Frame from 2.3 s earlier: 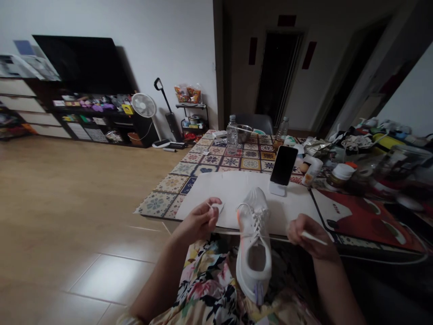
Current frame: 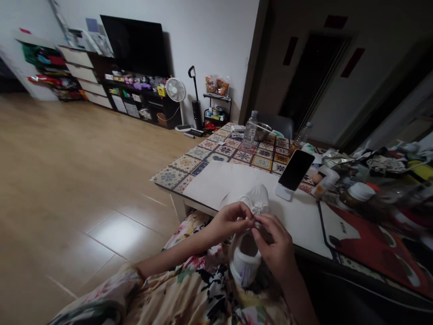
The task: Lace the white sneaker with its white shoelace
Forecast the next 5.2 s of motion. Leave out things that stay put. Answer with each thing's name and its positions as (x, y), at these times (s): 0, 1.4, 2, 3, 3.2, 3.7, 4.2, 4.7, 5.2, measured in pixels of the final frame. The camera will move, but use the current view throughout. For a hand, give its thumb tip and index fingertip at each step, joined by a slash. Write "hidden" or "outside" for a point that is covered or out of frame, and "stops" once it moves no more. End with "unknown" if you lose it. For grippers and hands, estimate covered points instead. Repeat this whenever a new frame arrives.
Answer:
white shoelace: (255, 218) (255, 218) (254, 222) (253, 230) (252, 229) (256, 227) (261, 233) (261, 242) (255, 235)
left hand: (256, 225)/(251, 222) (258, 224)/(250, 225) (255, 212)/(248, 215) (246, 238)/(251, 236) (247, 240)/(248, 239) (234, 237)/(233, 240) (243, 258)/(254, 244) (259, 250)/(255, 252) (258, 244)/(255, 244)
right hand: (256, 227)/(252, 220) (255, 232)/(248, 232) (255, 240)/(252, 249) (261, 232)/(255, 232) (260, 235)/(254, 232) (283, 226)/(273, 231) (283, 239)/(278, 242) (269, 244)/(262, 247) (259, 243)/(255, 244)

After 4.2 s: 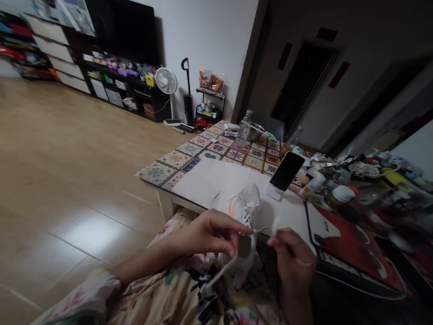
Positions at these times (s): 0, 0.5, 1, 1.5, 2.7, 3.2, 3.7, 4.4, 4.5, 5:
white shoelace: (254, 233) (253, 242) (248, 234) (249, 217) (247, 224) (247, 222) (250, 219) (249, 218) (249, 218) (246, 221)
left hand: (236, 258)/(247, 244) (252, 250)/(247, 252) (251, 244)/(247, 244) (235, 204)/(230, 212) (232, 221)/(231, 227) (249, 231)/(249, 222) (252, 228)/(244, 228) (249, 224)/(247, 223) (249, 224)/(247, 223) (248, 218)/(245, 215)
right hand: (275, 238)/(270, 241) (261, 244)/(254, 247) (252, 243)/(247, 244) (289, 234)/(284, 239) (270, 234)/(265, 238) (249, 226)/(248, 228) (252, 225)/(248, 228) (250, 225)/(246, 225) (248, 226)/(246, 225) (247, 231)/(241, 235)

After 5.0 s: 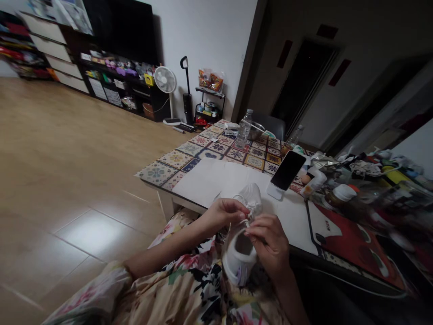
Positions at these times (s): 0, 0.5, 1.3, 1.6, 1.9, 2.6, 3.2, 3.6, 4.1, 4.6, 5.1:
left hand: (249, 218)/(246, 215) (248, 211)/(243, 199) (243, 239)/(243, 229) (243, 237)/(244, 229) (242, 237)/(244, 229) (243, 237)/(244, 229) (246, 237)/(245, 235) (250, 232)/(245, 235) (223, 229)/(220, 234) (211, 205)/(225, 219) (183, 222)/(185, 233)
right hand: (249, 231)/(243, 235) (243, 246)/(241, 253) (253, 232)/(249, 236) (250, 233)/(249, 232) (251, 242)/(250, 249) (253, 234)/(250, 242) (254, 232)/(246, 228) (253, 233)/(249, 230) (250, 232)/(248, 231) (254, 233)/(253, 235) (269, 233)/(269, 241)

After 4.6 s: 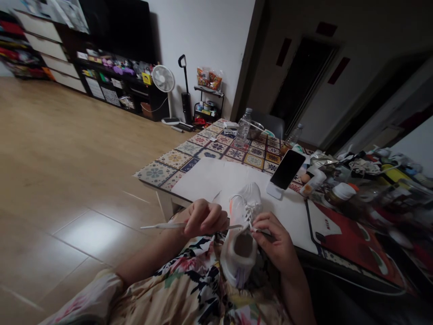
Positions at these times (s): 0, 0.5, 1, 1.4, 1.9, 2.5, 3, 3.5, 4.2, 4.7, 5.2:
white shoelace: (246, 225) (247, 224) (249, 226) (252, 232) (252, 237) (244, 232) (244, 231) (251, 222) stops
left hand: (211, 205)/(225, 219) (182, 224)/(184, 234) (181, 227)/(183, 235) (243, 253)/(246, 249) (253, 248)/(249, 250) (251, 241)/(250, 241) (251, 239)/(248, 241) (235, 203)/(231, 211) (231, 216)/(233, 221) (229, 223)/(223, 227) (247, 233)/(248, 238)
right hand: (254, 233)/(253, 235) (269, 233)/(269, 241) (305, 257)/(295, 258) (278, 234)/(271, 232) (263, 241)/(254, 246) (251, 246)/(248, 236) (252, 242)/(247, 239) (277, 244)/(274, 248) (261, 227)/(264, 242) (270, 241)/(270, 247) (256, 223)/(252, 226)

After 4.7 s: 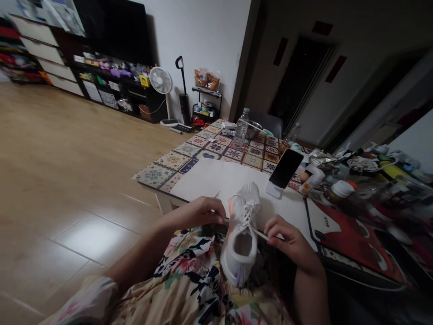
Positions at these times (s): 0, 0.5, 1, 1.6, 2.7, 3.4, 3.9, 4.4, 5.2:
white shoelace: (246, 223) (248, 221) (249, 221) (249, 217) (246, 218) (251, 233) (245, 232) (247, 225) (249, 239)
left hand: (228, 223)/(222, 227) (245, 232)/(247, 237) (252, 229)/(248, 224) (251, 225)/(247, 223) (247, 209)/(236, 202) (244, 236)/(244, 229) (244, 240)/(240, 239) (186, 240)/(192, 239) (251, 246)/(246, 246)
right hand: (269, 239)/(269, 246) (254, 222)/(251, 225) (248, 229)/(248, 228) (251, 227)/(247, 224) (243, 243)/(240, 251) unknown

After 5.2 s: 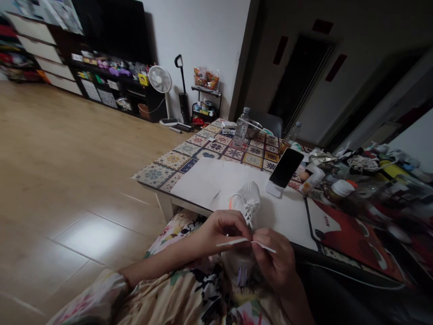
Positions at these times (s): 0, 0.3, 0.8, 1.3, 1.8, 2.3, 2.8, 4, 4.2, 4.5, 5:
white shoelace: (250, 239) (254, 243) (248, 232) (248, 225) (249, 219) (249, 221) (247, 223) (252, 222) (251, 218) stops
left hand: (252, 246)/(247, 245) (254, 251)/(250, 252) (251, 237)/(247, 239) (251, 231)/(246, 232) (226, 192)/(222, 197) (230, 208)/(227, 214) (228, 223)/(222, 224) (253, 229)/(247, 229) (253, 226)/(245, 226) (251, 226)/(251, 224) (251, 225)/(248, 222)
right hand: (253, 248)/(247, 248) (268, 244)/(261, 249) (253, 241)/(247, 241) (253, 238)/(246, 231) (302, 232)/(293, 239) (267, 227)/(269, 242) (265, 234)/(266, 240) (256, 223)/(255, 225) (255, 225)/(254, 217) (252, 228)/(247, 225) (251, 231)/(242, 230)

